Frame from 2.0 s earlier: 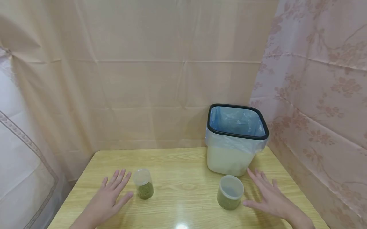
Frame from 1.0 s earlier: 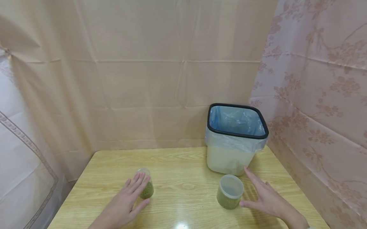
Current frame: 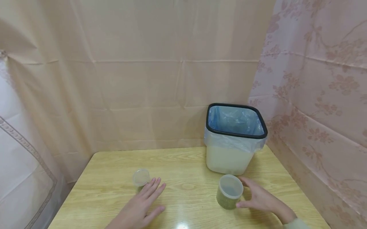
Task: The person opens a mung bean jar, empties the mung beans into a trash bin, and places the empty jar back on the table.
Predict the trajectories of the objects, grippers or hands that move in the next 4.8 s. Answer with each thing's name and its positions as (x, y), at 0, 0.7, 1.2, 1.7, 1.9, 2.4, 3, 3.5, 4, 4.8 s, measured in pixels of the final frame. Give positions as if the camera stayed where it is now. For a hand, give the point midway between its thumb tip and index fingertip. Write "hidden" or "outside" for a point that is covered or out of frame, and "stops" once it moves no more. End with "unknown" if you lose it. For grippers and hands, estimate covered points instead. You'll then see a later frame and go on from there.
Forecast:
wide clear plastic mung bean jar: (229, 193) (229, 194) (226, 194) (222, 194) (219, 194) (215, 192) (212, 193) (208, 192) (203, 190) (201, 186)
wide translucent round jar lid: (231, 186) (230, 186) (228, 186) (221, 185) (218, 186) (211, 186) (207, 187) (199, 189) (192, 187) (190, 185)
left hand: (165, 196) (168, 197) (170, 198) (173, 190) (174, 189) (182, 190) (190, 186) (193, 190) (196, 186) (196, 185)
right hand: (235, 190) (230, 193) (226, 192) (222, 191) (219, 192) (215, 191) (211, 192) (209, 192) (202, 188) (201, 186)

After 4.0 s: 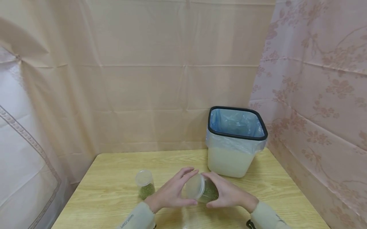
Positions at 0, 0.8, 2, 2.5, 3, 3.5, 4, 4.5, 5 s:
wide clear plastic mung bean jar: (205, 190) (203, 186) (202, 184) (203, 184) (201, 185) (201, 182) (203, 182) (202, 182) (204, 185)
right hand: (204, 189) (202, 186) (203, 184) (202, 184) (200, 185) (200, 182) (202, 181) stops

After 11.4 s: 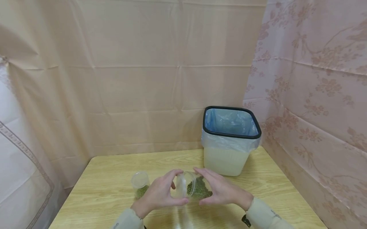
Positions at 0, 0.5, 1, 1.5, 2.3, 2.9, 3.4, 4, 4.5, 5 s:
wide translucent round jar lid: (181, 186) (180, 179) (179, 178) (177, 183) (177, 192) (178, 200) stops
left hand: (186, 185) (184, 178) (183, 177) (181, 182) (181, 192) (182, 197) (180, 198) (178, 202) stops
right hand: (197, 185) (198, 180) stops

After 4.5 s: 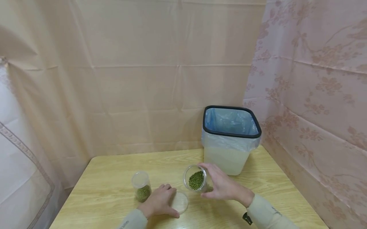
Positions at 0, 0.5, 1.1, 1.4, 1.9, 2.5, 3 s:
wide clear plastic mung bean jar: (198, 179) (198, 179) (197, 178) (199, 176) (201, 171) (205, 151) (209, 136)
left hand: (179, 203) (178, 204) (178, 204) (180, 203) (181, 189) (184, 165) (187, 153)
right hand: (200, 180) (200, 180) (200, 179) (201, 178) (203, 171) (207, 151) (210, 135)

